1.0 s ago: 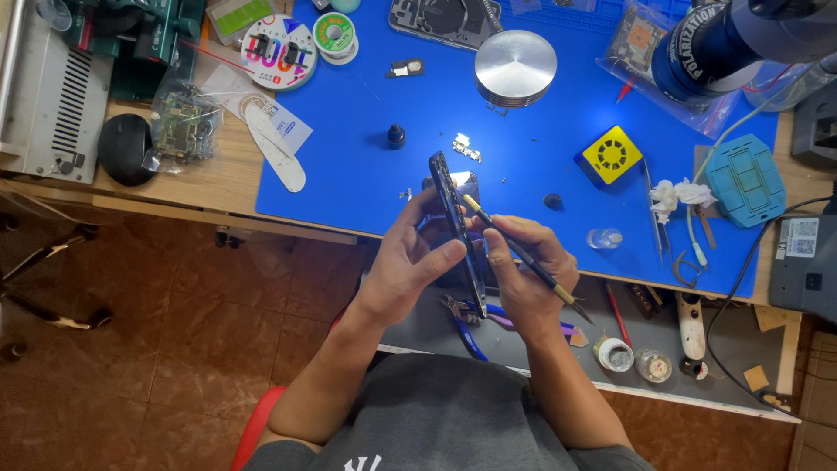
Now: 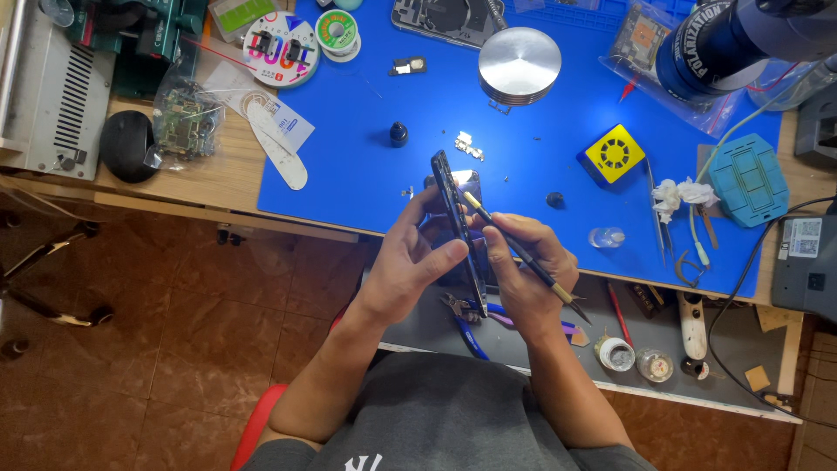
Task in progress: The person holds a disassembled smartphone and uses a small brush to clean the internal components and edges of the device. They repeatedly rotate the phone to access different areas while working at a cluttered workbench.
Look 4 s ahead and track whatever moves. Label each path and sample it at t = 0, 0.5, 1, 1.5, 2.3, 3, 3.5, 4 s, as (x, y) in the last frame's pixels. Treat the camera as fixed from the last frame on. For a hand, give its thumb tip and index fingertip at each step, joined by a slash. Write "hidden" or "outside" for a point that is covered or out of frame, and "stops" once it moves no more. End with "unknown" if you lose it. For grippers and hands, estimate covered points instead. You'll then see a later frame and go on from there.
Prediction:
black smartphone frame: (459, 234) (459, 235) (458, 235) (439, 229) (401, 204) (422, 217) (452, 232) (477, 254)
thin black brush tool with tan bands: (523, 254) (523, 255) (522, 255) (562, 256) (652, 293) (545, 242) (545, 242) hidden
yellow and blue cube UV lamp: (612, 154) (612, 154) (612, 154) (612, 154) (612, 154) (612, 154) (600, 172) (504, 202)
left hand: (464, 250)/(455, 185) (463, 247)/(454, 184) (461, 248)/(452, 183) (418, 226)/(461, 201) (390, 206)/(414, 164) (420, 223)/(430, 188) (454, 236)/(463, 203) (482, 263)/(485, 208)
right hand: (490, 228)/(501, 219) (489, 231)/(500, 220) (488, 231)/(498, 221) (530, 232)/(541, 226) (614, 273)/(597, 279) (572, 208)/(593, 188) (572, 188)/(588, 134) (511, 202)/(505, 160)

